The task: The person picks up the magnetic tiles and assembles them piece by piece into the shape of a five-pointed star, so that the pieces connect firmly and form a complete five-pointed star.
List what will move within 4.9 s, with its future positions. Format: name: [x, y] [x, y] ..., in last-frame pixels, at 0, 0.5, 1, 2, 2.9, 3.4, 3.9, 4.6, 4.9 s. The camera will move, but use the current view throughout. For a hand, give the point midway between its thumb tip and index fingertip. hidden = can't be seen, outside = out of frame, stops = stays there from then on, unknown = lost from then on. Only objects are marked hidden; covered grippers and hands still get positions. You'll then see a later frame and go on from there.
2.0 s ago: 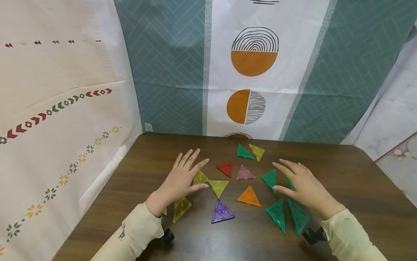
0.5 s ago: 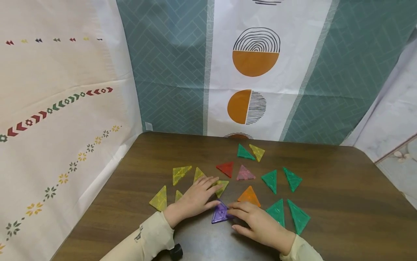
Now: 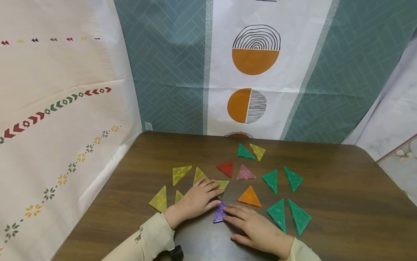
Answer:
purple triangle tile: [222, 214] [229, 215] stops
yellow equilateral triangle tile: [222, 186] [222, 190] [219, 196] [219, 204] [223, 202] stops
orange triangle tile: [250, 197] [250, 197] [250, 197] [250, 197] [247, 196] [247, 198] [246, 198] [241, 206] [238, 206]
left hand: [220, 198] [221, 202] [218, 210] [216, 217] [220, 213] stops
right hand: [224, 228] [229, 230] [229, 230] [225, 226] [244, 196] [246, 201] [244, 201] [238, 207] [235, 210]

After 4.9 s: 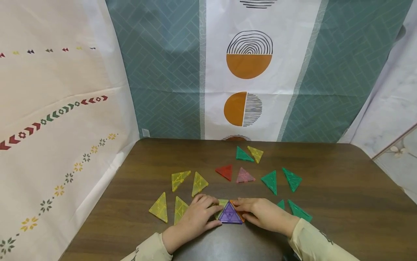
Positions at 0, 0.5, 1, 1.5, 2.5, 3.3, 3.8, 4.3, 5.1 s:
pink triangle tile: [244, 176] [244, 176] [242, 177] [242, 177] [239, 182] [240, 192] stops
right hand: [236, 213] [238, 208] [240, 184] [240, 178] [238, 183] [238, 191] [239, 193] [241, 201] [237, 209]

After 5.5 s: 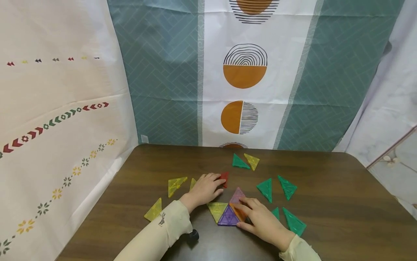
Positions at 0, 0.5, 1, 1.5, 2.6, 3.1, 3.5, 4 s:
red triangle tile: [223, 178] [221, 181] [220, 185] [219, 188] [220, 195] stops
left hand: [223, 186] [220, 184] [219, 190] [221, 195] [223, 206] [225, 210] [225, 211] [229, 209]

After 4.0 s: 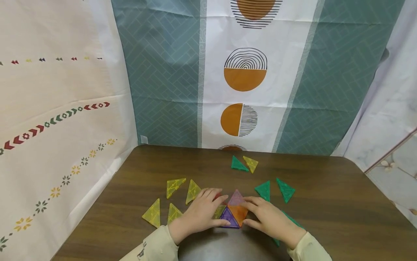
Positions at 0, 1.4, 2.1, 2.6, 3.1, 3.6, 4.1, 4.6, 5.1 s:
green triangle tile: [274, 215] [274, 215] [272, 224] [273, 224] [272, 224] [269, 224] [268, 223] [266, 221] [263, 220]
green triangle tile: [293, 221] [293, 221] [292, 227] [291, 228] [289, 228] [284, 227] [279, 224] [276, 223] [276, 222]
left hand: [227, 210] [265, 223] [278, 233] [279, 234] [277, 234] [272, 235] [270, 232] [267, 228] [266, 217]
right hand: [240, 214] [277, 212] [285, 231] [284, 233] [282, 232] [277, 231] [274, 228] [271, 226] [277, 213]

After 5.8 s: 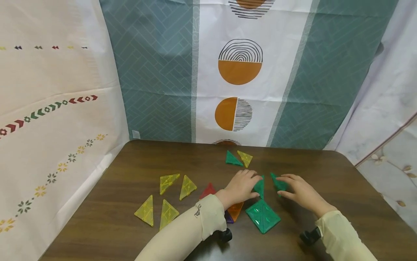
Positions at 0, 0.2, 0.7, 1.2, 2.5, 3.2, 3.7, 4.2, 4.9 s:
green triangle tile: [280, 184] [279, 184] [278, 185] [276, 183] [261, 183] stops
left hand: [259, 187] [259, 187] [262, 191] [257, 190] [251, 191] [250, 190] [246, 177] [237, 169] [234, 167]
right hand: [276, 187] [275, 186] [273, 189] [271, 187] [258, 187] [256, 187] [256, 181] [251, 167] [245, 162]

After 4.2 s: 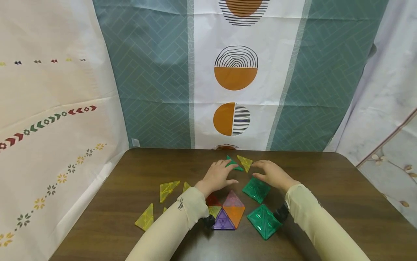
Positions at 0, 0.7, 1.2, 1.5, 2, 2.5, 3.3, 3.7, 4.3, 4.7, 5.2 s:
green triangle tile: [233, 164] [233, 164] [232, 164] [230, 166] [228, 170] [226, 172] [226, 177] stops
yellow right triangle tile: [245, 162] [244, 162] [243, 162] [242, 163] [240, 166] [239, 168] [235, 172] [234, 174] stops
left hand: [236, 174] [234, 172] [232, 171] [230, 172] [227, 176] [224, 179] [222, 185] [222, 185] [225, 186] [223, 184] [215, 178]
right hand: [251, 171] [245, 166] [242, 167] [241, 168] [240, 171] [239, 173] [235, 178] [234, 180] [233, 180] [232, 176] [224, 169]

